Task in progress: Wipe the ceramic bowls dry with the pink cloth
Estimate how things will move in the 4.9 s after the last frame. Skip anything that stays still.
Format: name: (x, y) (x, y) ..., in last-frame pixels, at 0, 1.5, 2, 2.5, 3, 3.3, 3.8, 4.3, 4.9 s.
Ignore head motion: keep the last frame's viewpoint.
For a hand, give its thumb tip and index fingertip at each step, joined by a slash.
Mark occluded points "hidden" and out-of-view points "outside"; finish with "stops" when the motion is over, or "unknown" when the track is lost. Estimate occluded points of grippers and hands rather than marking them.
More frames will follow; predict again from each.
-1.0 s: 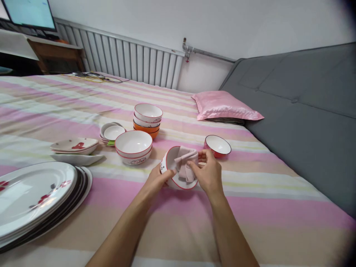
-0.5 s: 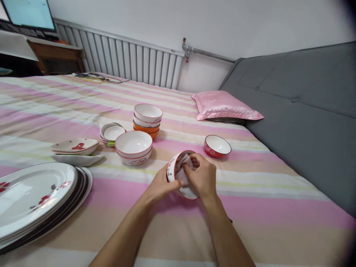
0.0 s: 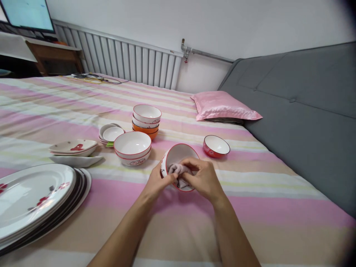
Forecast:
white ceramic bowl with red rim and lettering: (180, 165) (182, 167) (181, 168) (179, 164) (180, 165) (179, 166) (184, 173) (178, 164) (178, 164)
pink cloth: (181, 174) (196, 153) (185, 160) (177, 169) (178, 176) (185, 160) (187, 157) (194, 161) (182, 159)
left hand: (179, 174)/(177, 159) (184, 174)/(178, 156) (186, 178)/(180, 157) (183, 177)/(177, 160) (183, 177)/(177, 160) (181, 173)/(176, 157) (187, 180)/(185, 157) (181, 173)/(174, 155) (185, 181)/(176, 154)
right hand: (184, 172)/(178, 168) (202, 156)/(205, 152) (191, 162)/(188, 156) (178, 172)/(175, 167) (175, 180)/(174, 178) (189, 162)/(192, 157) (185, 162)/(186, 154) (195, 164)/(195, 158) (188, 164)/(178, 154)

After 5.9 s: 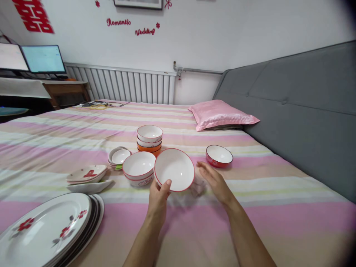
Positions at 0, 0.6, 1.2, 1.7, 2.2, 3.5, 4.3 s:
white ceramic bowl with red rim and lettering: (174, 170) (205, 156) (213, 153) (218, 152) stops
white ceramic bowl with red rim and blossom pattern: (139, 165) (139, 165) (139, 165) (139, 165) (139, 165) (167, 159) (167, 175)
left hand: (170, 178)/(166, 167) (173, 175)/(173, 167) (176, 175)/(175, 175) (174, 174)/(173, 176) (137, 172)/(113, 158) (148, 172)/(140, 172) (164, 177)/(161, 171)
right hand: (201, 169)/(197, 163) (215, 166)/(213, 162) unknown

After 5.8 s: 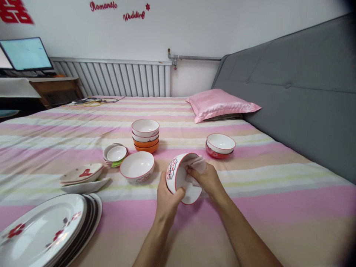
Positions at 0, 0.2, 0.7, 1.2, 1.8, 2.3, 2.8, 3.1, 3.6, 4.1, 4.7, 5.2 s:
pink cloth: (195, 168) (199, 166) (192, 179) (194, 184) (190, 173) (187, 172) (185, 171) (184, 170) (185, 169) (216, 178) (216, 200) (208, 205)
white ceramic bowl with red rim and blossom pattern: (184, 178) (190, 181) (194, 199) (191, 197) (189, 193) (189, 195) (192, 195) (192, 195) (193, 194) (202, 204) (216, 218) (205, 211)
left hand: (184, 186)/(177, 168) (185, 191)/(183, 171) (185, 198)/(187, 188) (186, 198)/(187, 187) (183, 189)/(187, 177) (183, 187)/(187, 181) (183, 178)/(187, 172) (184, 177)/(189, 171) (185, 178)/(188, 174) unknown
right hand: (188, 168)/(189, 166) (193, 169)/(192, 164) (192, 180)/(182, 175) (190, 180)/(178, 178) (193, 181)/(183, 160) (201, 183)/(184, 162) (191, 175)/(184, 165) (190, 174)/(183, 163) (197, 173)/(183, 162) (239, 156)/(228, 148) (215, 159)/(213, 143) (201, 191)/(182, 182)

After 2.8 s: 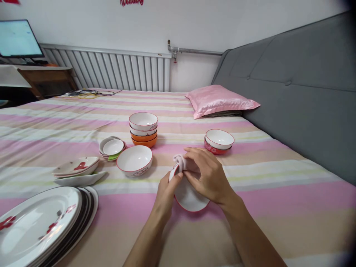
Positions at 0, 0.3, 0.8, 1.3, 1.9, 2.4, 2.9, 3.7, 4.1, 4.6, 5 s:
pink cloth: (183, 164) (183, 164) (183, 162) (216, 171) (213, 193) (205, 199) (199, 188) (188, 174) (181, 179) (178, 182) (191, 171)
white ceramic bowl with red rim and blossom pattern: (190, 188) (190, 188) (191, 187) (199, 197) (211, 212) (201, 205) (199, 204) (182, 179) (175, 176) (171, 175) (180, 172)
right hand: (189, 169)/(183, 158) (188, 168)/(181, 156) (196, 167)/(181, 155) (239, 148)/(229, 141) (214, 153)/(213, 137) (198, 185)/(179, 175) (196, 180)/(181, 178) (187, 162)/(184, 159) (180, 163)/(179, 163) (170, 174)/(167, 172) (191, 162)/(187, 157)

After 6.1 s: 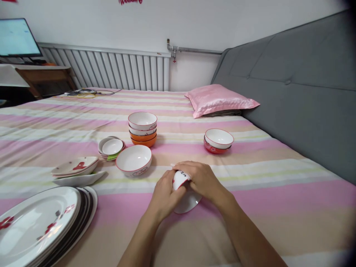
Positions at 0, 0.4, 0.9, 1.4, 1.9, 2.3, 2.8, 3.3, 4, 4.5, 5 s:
pink cloth: (174, 166) (189, 185) (189, 185) (168, 163) (186, 183) (186, 182) (169, 162) (185, 182) (180, 175) (186, 185) (183, 179)
white ceramic bowl with red rim and blossom pattern: (185, 191) (185, 189) (183, 188) (178, 184) (180, 182) (179, 180) (177, 180) (178, 179) (180, 190) (181, 187) (179, 178)
left hand: (181, 186)/(184, 177) (178, 184)/(182, 170) (175, 180)/(179, 169) (181, 185)/(180, 171) (177, 184)/(178, 166) (181, 182)/(176, 163) (179, 184)/(177, 168) (174, 183)/(173, 165) (177, 187)/(178, 166) (173, 180)/(172, 169) (165, 177)/(165, 174)
right hand: (191, 178)/(172, 170) (191, 174)/(177, 170) (192, 173)/(181, 170) (176, 175)/(167, 172) (190, 175)/(176, 165) (189, 172)/(177, 163) (180, 172)/(169, 168) (189, 174)/(176, 164) (186, 178)/(169, 170) (186, 173)/(176, 168) (185, 170)/(184, 169)

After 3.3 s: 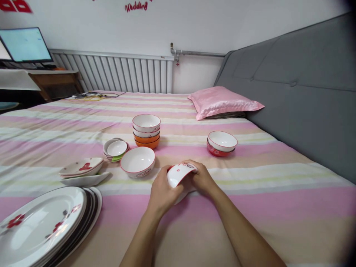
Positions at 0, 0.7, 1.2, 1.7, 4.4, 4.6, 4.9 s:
pink cloth: (189, 184) (183, 177) (189, 187) (186, 182) (177, 243) (176, 246) (173, 252)
white ceramic bowl with red rim and blossom pattern: (181, 181) (183, 192) (184, 190) (183, 180) (166, 254) (167, 255) (160, 265)
left hand: (178, 185)/(176, 167) (181, 189)/(181, 168) (177, 182)/(176, 171) (169, 178)/(169, 176) outside/(155, 246) outside/(157, 241) outside/(156, 249)
right hand: (192, 176)/(180, 166) (189, 180)/(173, 172) (190, 175)/(179, 170) (188, 172)/(187, 171) (198, 236)/(189, 230) (198, 238)/(189, 233) (193, 239)/(187, 235)

